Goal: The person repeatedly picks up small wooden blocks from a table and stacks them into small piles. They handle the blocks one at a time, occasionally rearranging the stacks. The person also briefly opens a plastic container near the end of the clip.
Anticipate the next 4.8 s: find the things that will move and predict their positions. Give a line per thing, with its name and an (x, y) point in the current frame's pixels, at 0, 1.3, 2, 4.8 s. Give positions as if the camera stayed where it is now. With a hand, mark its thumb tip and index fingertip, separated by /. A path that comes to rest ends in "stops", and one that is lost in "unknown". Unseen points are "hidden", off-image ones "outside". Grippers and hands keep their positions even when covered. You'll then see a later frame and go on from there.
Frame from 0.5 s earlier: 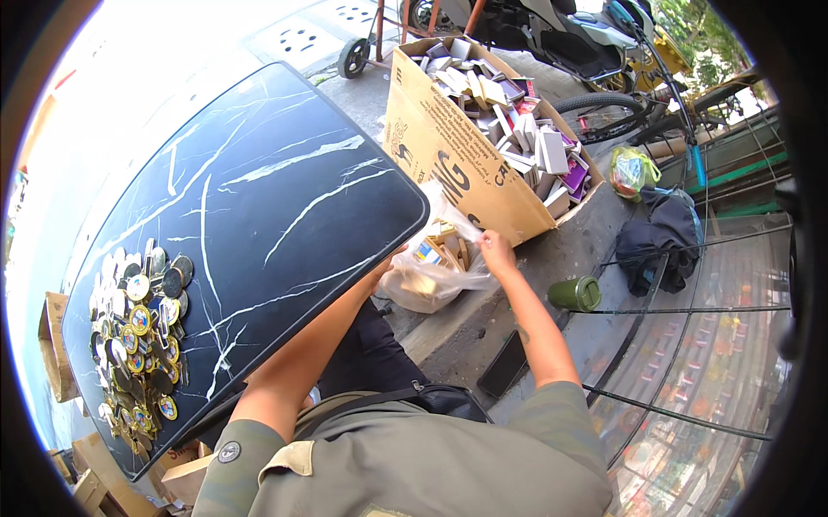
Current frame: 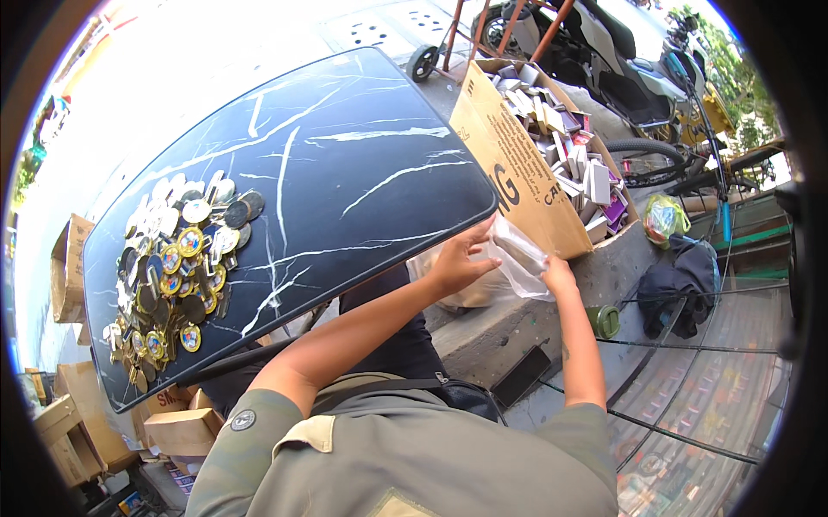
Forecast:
translucent white plastic bag with contents: (489, 269) (441, 269) stops
right hand: (541, 268)/(546, 258) (175, 424)/(149, 440) (188, 432)/(164, 440) (226, 430)/(203, 445)

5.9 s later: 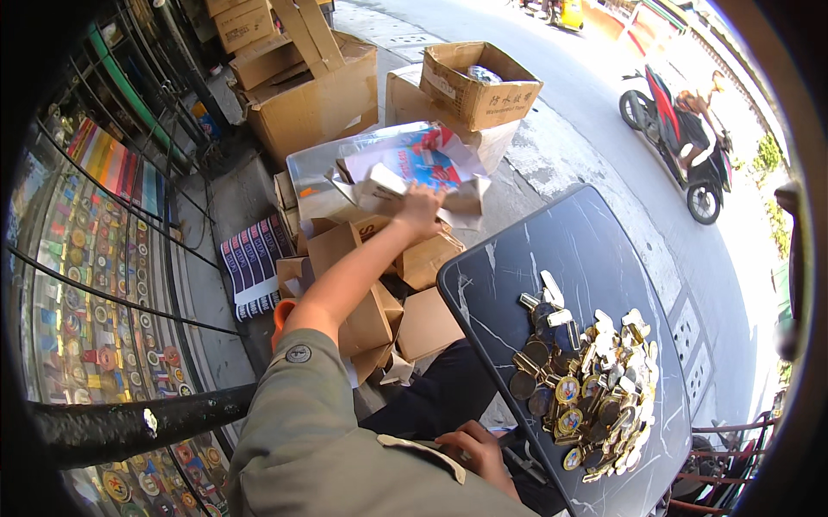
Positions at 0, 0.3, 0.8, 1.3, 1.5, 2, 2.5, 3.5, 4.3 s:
crumpled paper wrapper with colorful print: (417, 174) (428, 294) (441, 317) stops
stack of clear plastic sleeves: (339, 172) (339, 172) (373, 175) (377, 175) (380, 174) (371, 95) (330, 200) (331, 216) (334, 213)
left hand: (436, 228)/(436, 197) (467, 320)/(466, 314) (320, 215)/(301, 207) (327, 196)/(326, 200) (338, 183)/(342, 188) (357, 81)/(352, 75) (362, 223)/(353, 227) (342, 282)/(343, 267) (350, 264)/(357, 254)
right hand: (444, 459)/(438, 441) (435, 460)/(429, 439) (427, 461)/(421, 437) (421, 458)/(417, 432) (427, 450)/(421, 428) (433, 439)/(425, 425) (427, 464)/(422, 440) (452, 465)/(443, 457) (447, 479)/(443, 463)

